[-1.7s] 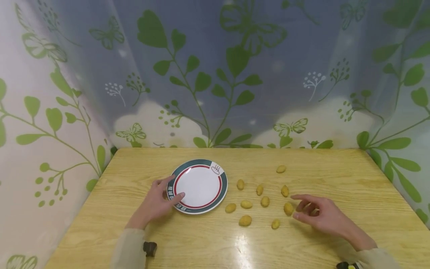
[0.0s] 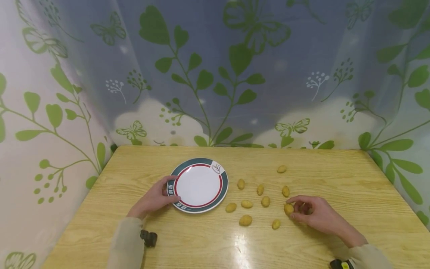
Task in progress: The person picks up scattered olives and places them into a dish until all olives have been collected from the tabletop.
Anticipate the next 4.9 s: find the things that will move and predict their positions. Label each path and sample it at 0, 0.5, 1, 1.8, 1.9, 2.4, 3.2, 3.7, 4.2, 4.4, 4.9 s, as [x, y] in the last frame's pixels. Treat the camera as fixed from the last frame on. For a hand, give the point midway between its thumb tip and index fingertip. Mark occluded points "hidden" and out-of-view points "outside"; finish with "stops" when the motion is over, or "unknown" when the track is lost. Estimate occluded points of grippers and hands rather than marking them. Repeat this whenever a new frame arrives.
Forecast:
yellow-green olive: [289, 209] [289, 210] [289, 210] [284, 202] [282, 201] [274, 196] [257, 189] [244, 186] [236, 183] [231, 182] [220, 180]
right hand: [284, 205] [285, 206] [285, 206] [279, 199] [278, 199] [271, 193] [255, 188] [244, 184] [235, 182] [231, 181] [220, 180]

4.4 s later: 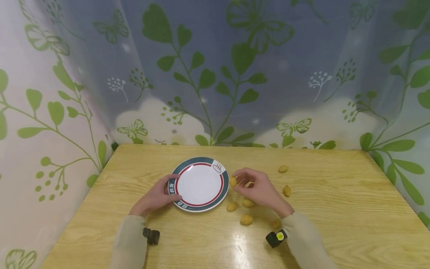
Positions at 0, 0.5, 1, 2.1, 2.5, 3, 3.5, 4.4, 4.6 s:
yellow-green olive: [232, 182] [221, 180] [211, 179] [198, 181] [197, 183] stops
right hand: [232, 180] [221, 179] [212, 179] [200, 181] [198, 183] [198, 183] [202, 181] [214, 178] [219, 178]

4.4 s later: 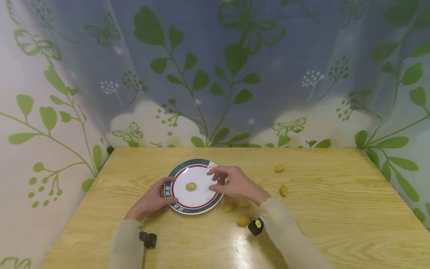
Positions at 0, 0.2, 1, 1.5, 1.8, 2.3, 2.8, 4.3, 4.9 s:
right hand: [210, 180] [214, 180] [228, 181] [233, 180] [236, 179] [244, 177] [252, 178] [277, 180] [281, 182]

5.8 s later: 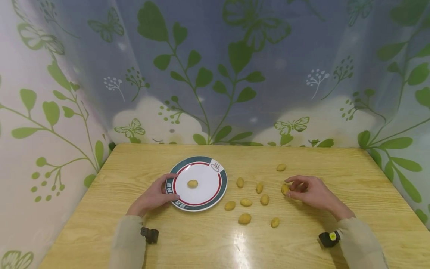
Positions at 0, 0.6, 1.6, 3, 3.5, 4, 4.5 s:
yellow-green olive: [285, 189] [285, 190] [285, 189] [270, 186] [261, 185] [248, 184] [237, 186]
right hand: [283, 185] [281, 187] [281, 186] [267, 184] [258, 183] [246, 183] [236, 185]

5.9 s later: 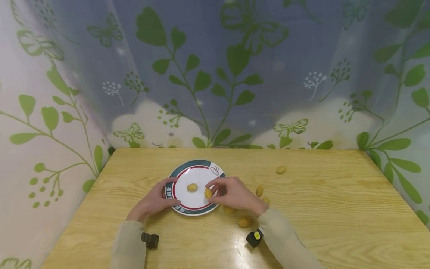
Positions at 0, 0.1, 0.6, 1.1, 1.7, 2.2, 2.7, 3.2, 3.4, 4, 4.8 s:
yellow-green olive: [208, 193] [208, 193] [206, 192] [201, 195] [197, 199] [201, 198] stops
right hand: [208, 192] [207, 192] [204, 191] [198, 194] [196, 197] [196, 195] [202, 193] [210, 191] [216, 189] [228, 187] [247, 188]

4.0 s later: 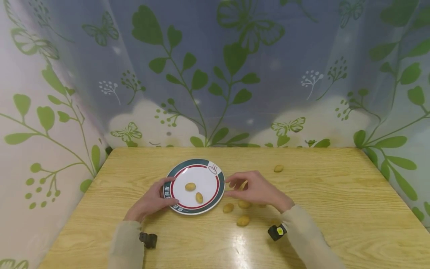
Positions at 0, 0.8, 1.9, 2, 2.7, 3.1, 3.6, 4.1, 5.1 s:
yellow-green olive: [274, 223] [274, 223] [274, 223] [274, 223] [274, 223] [274, 223] [274, 223] [273, 223] [272, 208]
right hand: [226, 186] [244, 187] [266, 196] [268, 197] [274, 208] [271, 215] [271, 219] [271, 219] [271, 205]

